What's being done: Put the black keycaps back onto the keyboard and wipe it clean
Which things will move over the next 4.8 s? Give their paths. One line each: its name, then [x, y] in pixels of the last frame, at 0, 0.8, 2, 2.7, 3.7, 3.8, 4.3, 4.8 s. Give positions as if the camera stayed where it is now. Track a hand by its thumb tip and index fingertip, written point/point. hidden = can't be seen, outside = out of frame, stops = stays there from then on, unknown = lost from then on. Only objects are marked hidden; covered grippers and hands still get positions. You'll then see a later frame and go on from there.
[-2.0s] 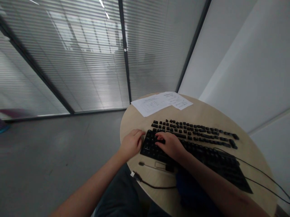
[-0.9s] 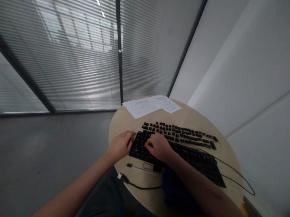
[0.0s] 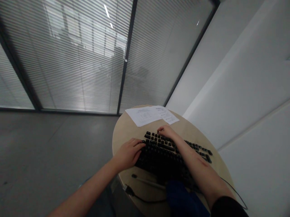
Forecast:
black keycap: [158, 132] [159, 131] [155, 153] stops
right hand: [160, 133]/[158, 131] [160, 132]/[159, 130] [155, 157]/[154, 149] [155, 154]/[154, 155] stops

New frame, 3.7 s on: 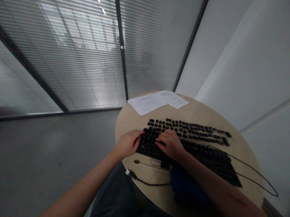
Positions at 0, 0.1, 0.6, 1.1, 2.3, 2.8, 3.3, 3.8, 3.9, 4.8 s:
black keycap: [167, 120] [167, 120] [167, 120] [167, 120] [167, 120] [167, 120] [167, 120] [169, 117] [168, 117] [160, 141]
right hand: [156, 142]/[156, 142] [156, 142]/[156, 143] [156, 142]/[155, 144] [156, 142]/[155, 143] [157, 142]/[156, 144] [156, 141]/[156, 143] [166, 132]/[163, 130] [170, 118]/[169, 117] [168, 119]/[168, 117] [160, 143]/[160, 142]

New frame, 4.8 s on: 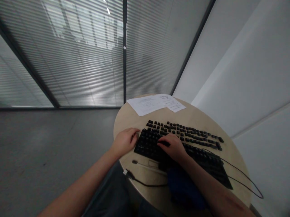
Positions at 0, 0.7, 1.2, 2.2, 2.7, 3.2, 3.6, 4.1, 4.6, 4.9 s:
black keycap: [168, 123] [168, 123] [168, 123] [169, 119] [166, 127] [161, 143] [162, 144] [162, 143] hidden hidden
right hand: [158, 144]/[159, 143] [157, 144]/[156, 143] [158, 143]/[157, 144] [170, 122]/[168, 120] [167, 129]/[166, 126] [161, 145]/[160, 144] [162, 145]/[160, 147] [162, 146]/[161, 147] [174, 122]/[173, 121] [171, 124]/[171, 123]

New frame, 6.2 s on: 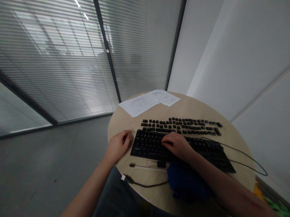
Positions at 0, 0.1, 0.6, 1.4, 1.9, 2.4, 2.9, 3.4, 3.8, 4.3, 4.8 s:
black keycap: [170, 119] [170, 119] [170, 119] [170, 119] [170, 119] [166, 117] [168, 113] [177, 127] [171, 135] [169, 140] [168, 144]
right hand: [163, 143]/[161, 144] [163, 143]/[161, 144] [163, 144]/[161, 144] [180, 120]/[175, 117] [175, 116]/[172, 115] [171, 117]/[170, 117] [172, 116]/[169, 114] [176, 136]/[170, 126] [170, 142]/[163, 130] [169, 143]/[162, 133] [168, 144]/[164, 144]

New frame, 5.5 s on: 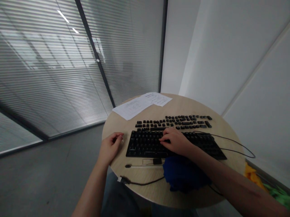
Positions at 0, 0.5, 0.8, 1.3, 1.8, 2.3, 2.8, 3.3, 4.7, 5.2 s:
black keycap: [166, 117] [166, 117] [166, 117] [166, 117] [166, 117] [163, 115] [162, 138] [163, 138] [163, 138] hidden
left hand: [122, 136]/[123, 136] [121, 135]/[122, 135] [120, 135]/[120, 135] [120, 134]/[122, 136] [120, 135]/[123, 137] [120, 135]/[123, 137] [120, 135]/[122, 137] [126, 138]/[127, 136] [139, 145]/[140, 135] [140, 145]/[141, 136]
right hand: [162, 142]/[160, 142] [173, 125]/[169, 125] [176, 123]/[172, 123] [181, 116]/[178, 115] [170, 114]/[167, 114] [167, 115]/[165, 115] [166, 140]/[164, 139] [166, 141]/[164, 143] [164, 142]/[163, 142] [169, 129]/[167, 130]

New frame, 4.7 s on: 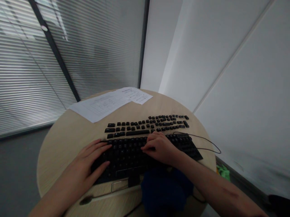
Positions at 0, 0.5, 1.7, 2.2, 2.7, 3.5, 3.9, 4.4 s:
black keycap: [150, 118] [150, 118] [150, 129] [149, 147] [149, 150] [149, 149] hidden hidden
right hand: [143, 152]/[142, 152] [150, 136]/[147, 137] [149, 131]/[148, 128] [150, 151]/[147, 149] [150, 152]/[146, 153] [148, 152]/[148, 154] [152, 146]/[149, 146] [157, 117]/[156, 116]

